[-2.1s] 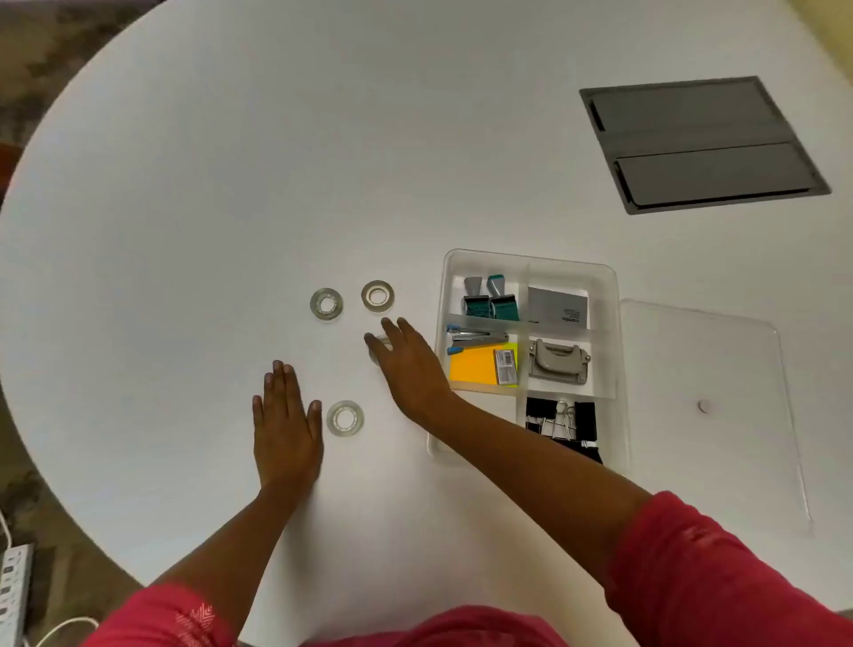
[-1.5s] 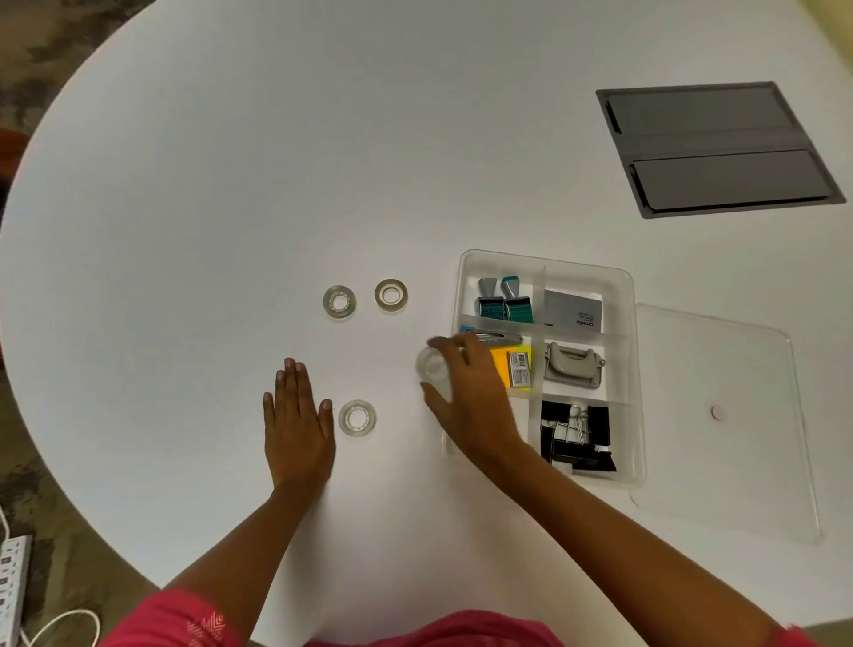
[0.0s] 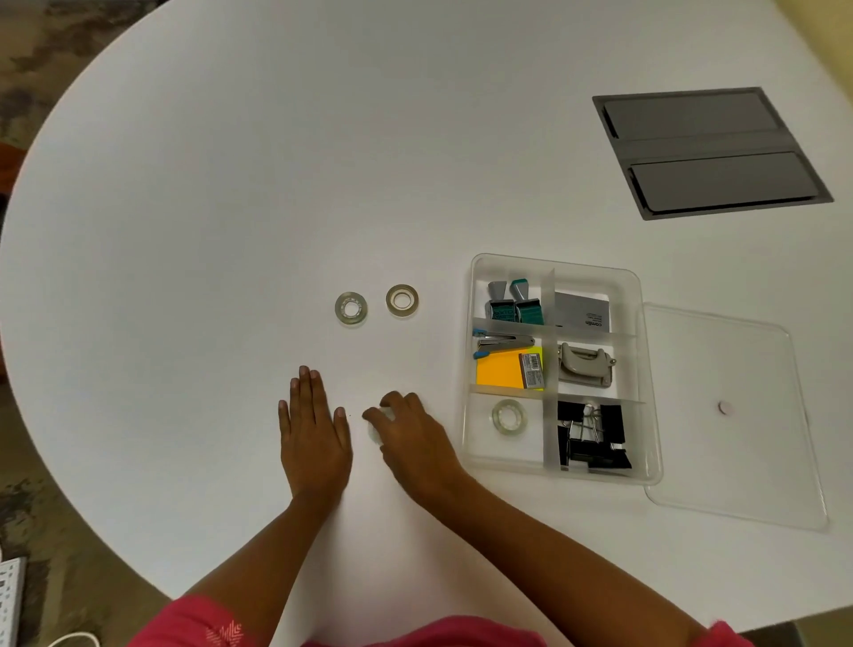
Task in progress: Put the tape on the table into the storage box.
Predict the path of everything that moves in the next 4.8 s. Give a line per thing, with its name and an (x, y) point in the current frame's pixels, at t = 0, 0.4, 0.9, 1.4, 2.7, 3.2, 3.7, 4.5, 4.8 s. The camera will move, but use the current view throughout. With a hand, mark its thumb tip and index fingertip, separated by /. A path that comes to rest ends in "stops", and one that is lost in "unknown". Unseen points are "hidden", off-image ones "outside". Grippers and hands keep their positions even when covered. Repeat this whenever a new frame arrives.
clear tape roll: (380, 423) (504, 418) (486, 433) stops
greenish clear tape roll: (350, 308) (350, 308) (350, 308) (350, 308) (350, 308) (348, 308) (375, 335) (486, 407) (486, 415)
left hand: (334, 412)/(308, 377) (333, 412)/(309, 377) (333, 413)/(309, 377) (334, 412)/(308, 376) (334, 414)/(309, 377) (336, 411)/(308, 376) (334, 413)/(307, 377) (335, 414)/(310, 376) (355, 414)/(330, 381)
right hand: (391, 471)/(375, 428) (497, 438)/(504, 401) (491, 413)/(488, 387) (405, 310)/(391, 271) (503, 427)/(503, 400) (367, 333)/(345, 281) (386, 350)/(366, 319) (480, 436)/(488, 400) (535, 435)/(525, 405)

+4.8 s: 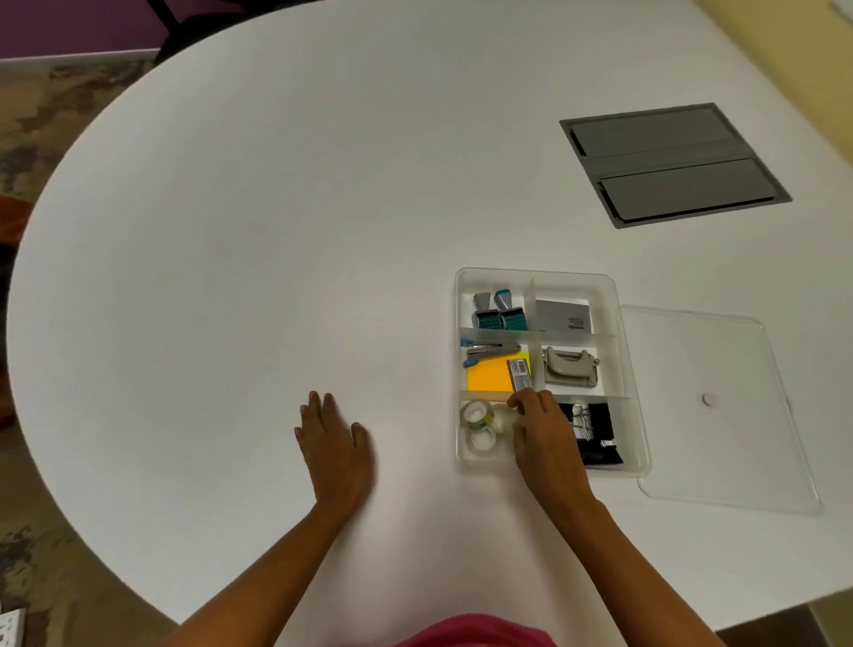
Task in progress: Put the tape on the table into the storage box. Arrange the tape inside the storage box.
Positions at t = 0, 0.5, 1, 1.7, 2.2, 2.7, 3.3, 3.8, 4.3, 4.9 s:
clear tape roll: hidden (502, 421) (502, 421) (518, 422) (530, 422) (516, 440) (514, 443) (515, 443) hidden hidden
greenish clear tape roll: (476, 414) (476, 414) (476, 414) (476, 414) (476, 414) (476, 414) (476, 414) (476, 414) (483, 434) (477, 440)
left hand: (352, 428)/(326, 398) (448, 434)/(442, 423) (457, 434)/(458, 430) stops
right hand: (524, 434)/(512, 407) (545, 475)/(536, 450) (549, 483)/(543, 462) (513, 468)/(516, 448) (535, 456)/(547, 439) (534, 482)/(537, 460) (534, 475)/(531, 448) (545, 473)/(547, 453) (512, 479)/(504, 458) (501, 480)/(497, 467)

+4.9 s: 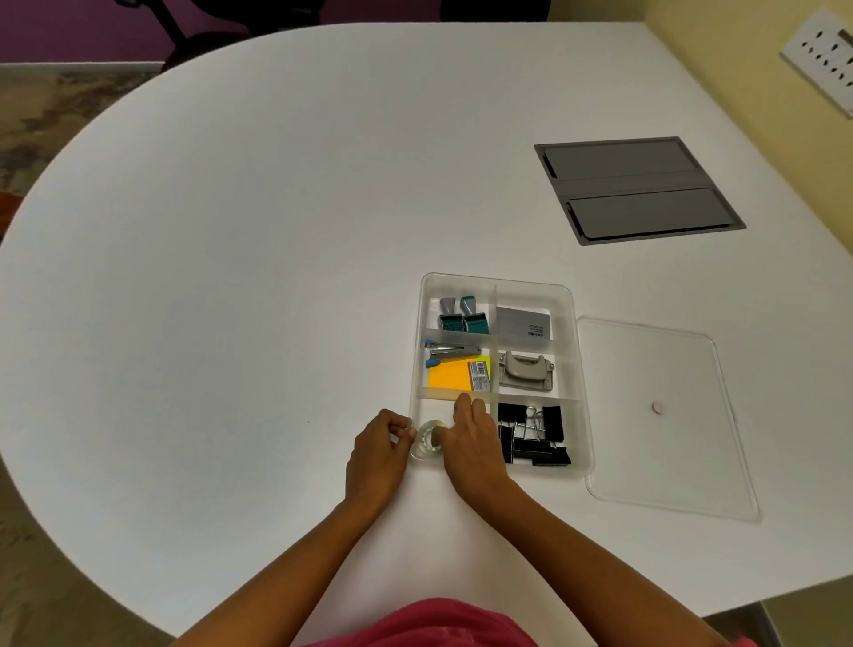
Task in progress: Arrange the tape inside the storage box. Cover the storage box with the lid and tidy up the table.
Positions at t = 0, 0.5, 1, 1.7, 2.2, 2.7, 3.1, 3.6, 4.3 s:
right hand: (454, 476)/(449, 462) (456, 480)/(454, 455) (438, 435)/(430, 419) (473, 458)/(459, 416) (467, 461)/(453, 419) (459, 473)/(448, 434) (483, 463)/(479, 436) (513, 444)/(503, 416) (599, 491)/(602, 474)

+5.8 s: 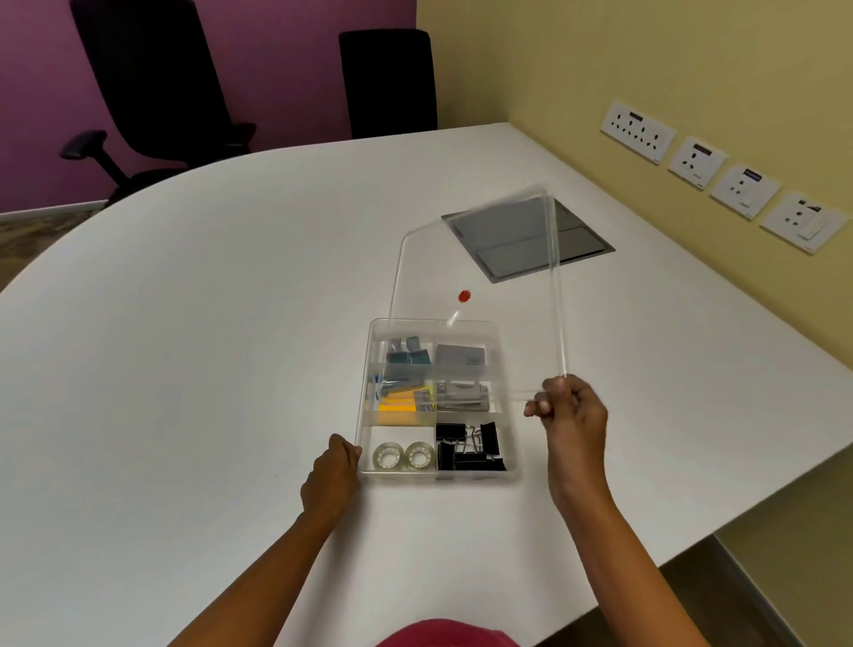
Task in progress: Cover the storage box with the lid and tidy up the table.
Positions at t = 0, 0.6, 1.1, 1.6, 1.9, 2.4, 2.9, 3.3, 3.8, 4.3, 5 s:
clear plastic lid with red dot: (465, 297) (449, 384) (434, 390) (436, 389) (436, 389) (437, 390) (436, 396) (436, 405) (436, 410) (436, 406) (436, 402)
left hand: (352, 447)/(349, 459) (356, 459)/(359, 465) (367, 459)/(360, 462) (366, 460)/(360, 465) (364, 463)/(367, 473) (364, 453)/(362, 468) (372, 362)/(368, 380) (375, 338)/(370, 344) (372, 323)/(365, 334) (381, 318)/(370, 306) (394, 338)/(375, 319)
right hand: (557, 379)/(547, 384) (524, 465)/(526, 467) (521, 460)/(521, 461) (517, 455)/(523, 468) (517, 454)/(524, 473) (515, 441)/(521, 448) (490, 362)/(502, 371) (481, 322)/(491, 331) (484, 323)/(491, 332) (481, 321)/(489, 312) (467, 333)/(491, 310)

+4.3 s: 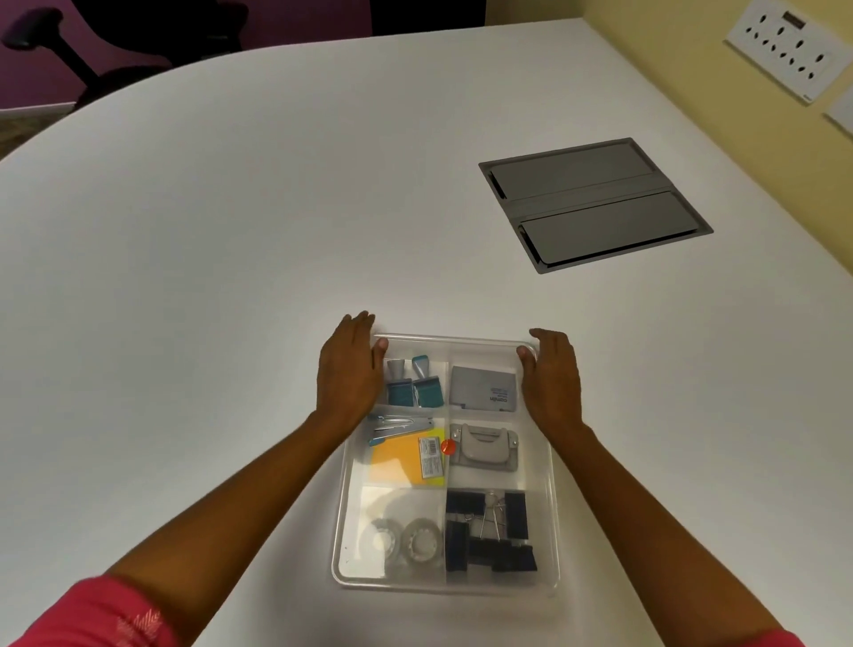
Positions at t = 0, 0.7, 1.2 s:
left hand: (381, 338)/(368, 314) (396, 376)/(374, 336) (387, 447)/(360, 397)
right hand: (522, 349)/(534, 333) (501, 369)/(538, 334) (505, 456)/(539, 413)

